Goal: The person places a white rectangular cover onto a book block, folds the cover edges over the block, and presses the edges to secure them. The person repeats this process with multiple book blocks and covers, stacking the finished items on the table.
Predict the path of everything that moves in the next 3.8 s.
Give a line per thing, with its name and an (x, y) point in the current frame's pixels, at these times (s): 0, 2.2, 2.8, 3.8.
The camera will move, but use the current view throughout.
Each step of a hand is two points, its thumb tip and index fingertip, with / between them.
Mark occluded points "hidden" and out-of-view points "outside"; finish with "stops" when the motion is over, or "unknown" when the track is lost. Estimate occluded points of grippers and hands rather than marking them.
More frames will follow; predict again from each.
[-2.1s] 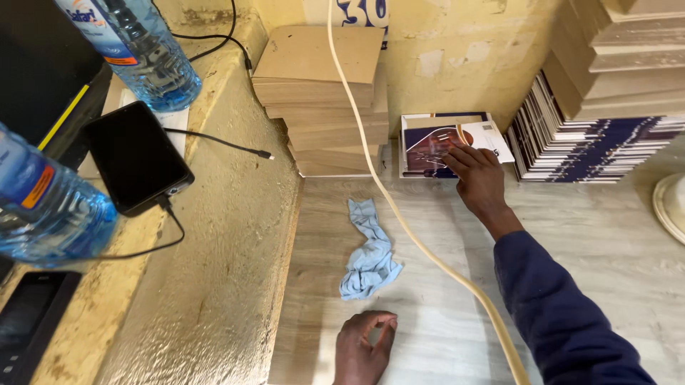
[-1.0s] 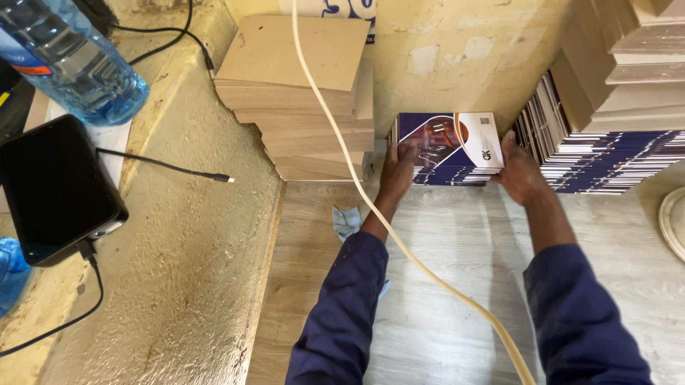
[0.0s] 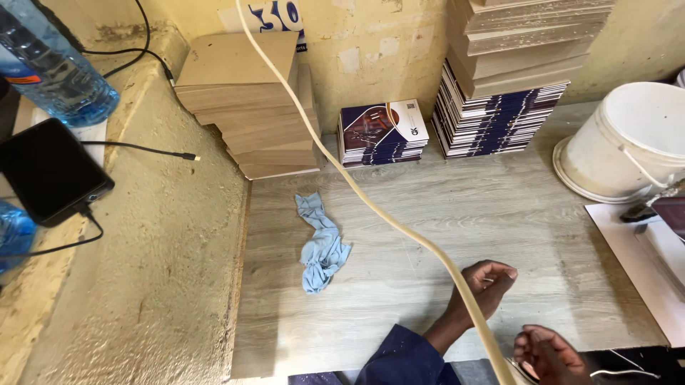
brown board with white-edged cover: hidden (559, 308) (389, 340) hidden
left hand: (516, 278)/(517, 281) (541, 375)/(526, 384) (352, 327)/(348, 310) (345, 114)/(346, 136)
right hand: (535, 339)/(523, 331) (652, 337)/(619, 329) (412, 314)/(409, 315) (410, 99)/(391, 118)

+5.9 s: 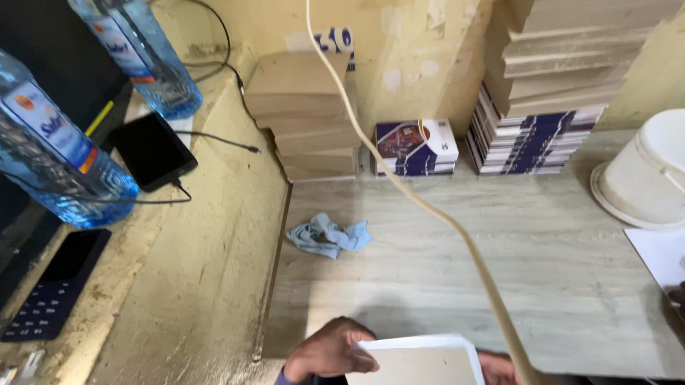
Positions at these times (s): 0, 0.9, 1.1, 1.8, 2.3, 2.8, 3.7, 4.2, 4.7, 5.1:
light blue cloth: (327, 236) (327, 236) (327, 236) (327, 236) (325, 236) (369, 250) (358, 249) (382, 252) (390, 237) (390, 237)
brown board with white-edged cover: (417, 366) (413, 312) (414, 318) (411, 315) (410, 318) (414, 317) (409, 317) (411, 317) (398, 344) (421, 346)
left hand: (378, 370)/(377, 358) (376, 288)/(373, 280) (386, 302)/(386, 287) (398, 300)/(395, 280) (399, 306)/(399, 278) (398, 306)/(396, 281) (399, 309)/(396, 292) (402, 309)/(396, 316) outside/(378, 360) (387, 347)/(384, 328)
right hand: outside/(452, 359) (415, 295)/(431, 277) (399, 302)/(398, 284) (405, 305)/(416, 279) (360, 252)/(341, 245) (420, 282)/(418, 289) (393, 278)/(392, 283) (457, 266)/(450, 276) (434, 311)/(427, 279) (446, 326)/(453, 327)

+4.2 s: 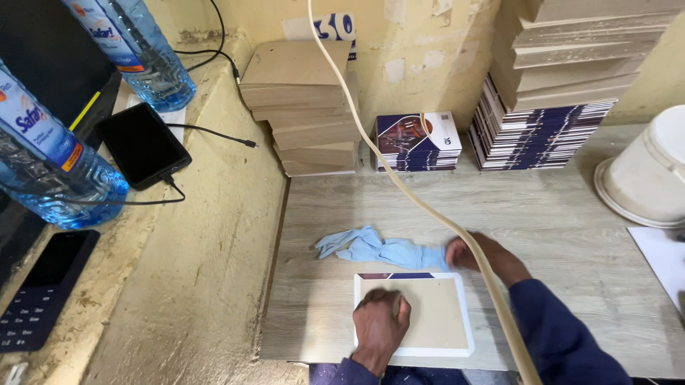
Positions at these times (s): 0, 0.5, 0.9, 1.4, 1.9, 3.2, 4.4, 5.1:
light blue cloth: (383, 249) (391, 234) (391, 234) (391, 234) (391, 234) (431, 260) (382, 211) (382, 211)
brown board with white-edged cover: (413, 314) (399, 342) (424, 345) (414, 305) (412, 316) (417, 319) (427, 343) (416, 335)
left hand: (403, 307)/(397, 314) (392, 384)/(379, 358) (389, 346)/(386, 327) (381, 288)/(372, 276) (396, 299)/(394, 278) (399, 313)/(400, 282) outside/(431, 380) (376, 300)/(365, 326)
right hand: (459, 262)/(452, 273) (437, 310)/(430, 277) (450, 325)/(456, 326) (426, 286)/(431, 273) (408, 314)/(402, 292) (453, 286)/(456, 290) (434, 295)/(435, 307) (445, 290)/(439, 277)

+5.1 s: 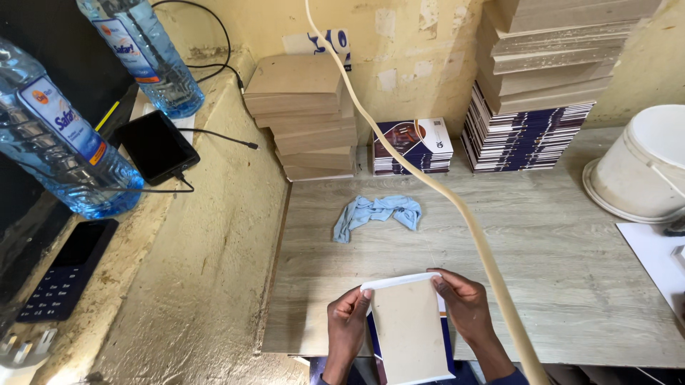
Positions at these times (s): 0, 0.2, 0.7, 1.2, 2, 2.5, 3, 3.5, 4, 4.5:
light blue cloth: (377, 212) (377, 212) (377, 212) (377, 212) (377, 212) (377, 212) (373, 211) (369, 254) (343, 247) (372, 245)
brown board with white-edged cover: (409, 329) (411, 332) (406, 331) (409, 334) (408, 338) (396, 322) (395, 326) (396, 328) (397, 335) (400, 339)
left hand: (370, 295)/(360, 320) (370, 304)/(369, 293) (366, 300)/(366, 291) (366, 300)/(369, 296) (373, 296)/(369, 315) (369, 274)/(369, 273) (387, 297)/(382, 278) (384, 301)/(381, 282) (383, 306)/(384, 292) unknown
right hand: (437, 286)/(431, 275) (435, 289)/(436, 283) (435, 286)/(428, 290) (436, 284)/(435, 293) (443, 296)/(443, 310) (402, 291)/(409, 273) (408, 242)/(399, 227) (407, 282)/(404, 286) (366, 280)/(366, 275) (397, 312)/(414, 298)

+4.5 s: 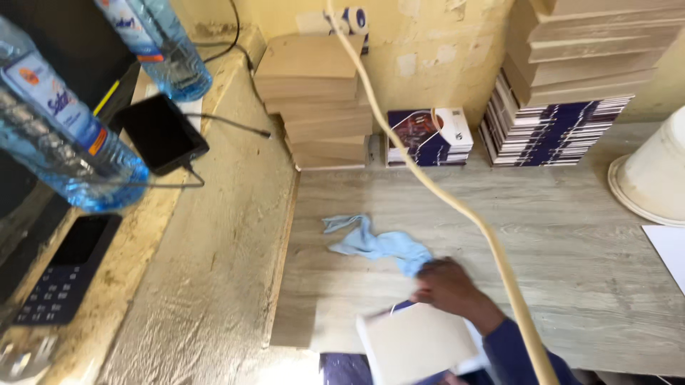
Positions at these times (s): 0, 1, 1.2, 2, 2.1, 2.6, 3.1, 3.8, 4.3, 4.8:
light blue cloth: (383, 245) (388, 253) (388, 253) (388, 253) (388, 253) (388, 253) (388, 253) (390, 268) (381, 271) (340, 256)
brown board with white-edged cover: (413, 343) (422, 356) (419, 354) (416, 343) (418, 342) (416, 359) (410, 342) (413, 346) (412, 349) (411, 335)
right hand: (409, 315)/(426, 300) (435, 304)/(435, 299) (443, 304)/(439, 300) (444, 299)/(446, 304) (449, 297)/(450, 300) (451, 315)/(449, 330) (412, 320)/(423, 297) (433, 304)/(433, 309) (428, 302)/(423, 305) (479, 338)/(483, 353)

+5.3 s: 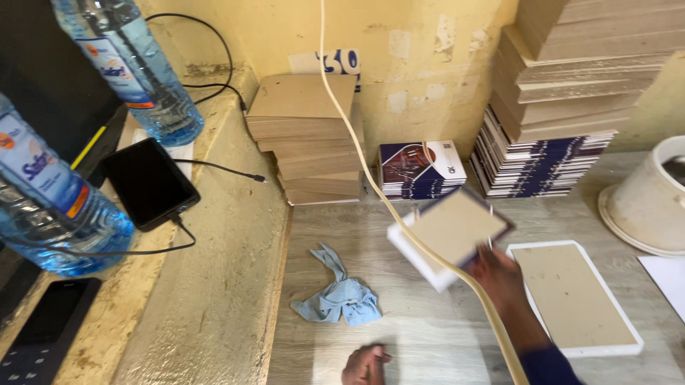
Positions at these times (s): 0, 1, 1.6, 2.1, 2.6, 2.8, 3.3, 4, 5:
light blue cloth: (338, 297) (338, 297) (338, 297) (338, 297) (338, 297) (338, 297) (338, 297) (407, 301) (338, 276)
brown board with white-edged cover: (451, 235) (424, 159) stops
brown board with white-edged cover: (573, 297) (570, 291) (530, 358) (430, 355) (430, 350) (430, 354) (430, 359) (428, 356) outside
left hand: (375, 376)/(390, 342) (579, 361)/(579, 358) (402, 337)/(418, 334) (394, 339)/(383, 312) (407, 338)/(407, 314) (410, 346)/(410, 314) (409, 346)/(404, 312) (410, 350)/(405, 329) outside

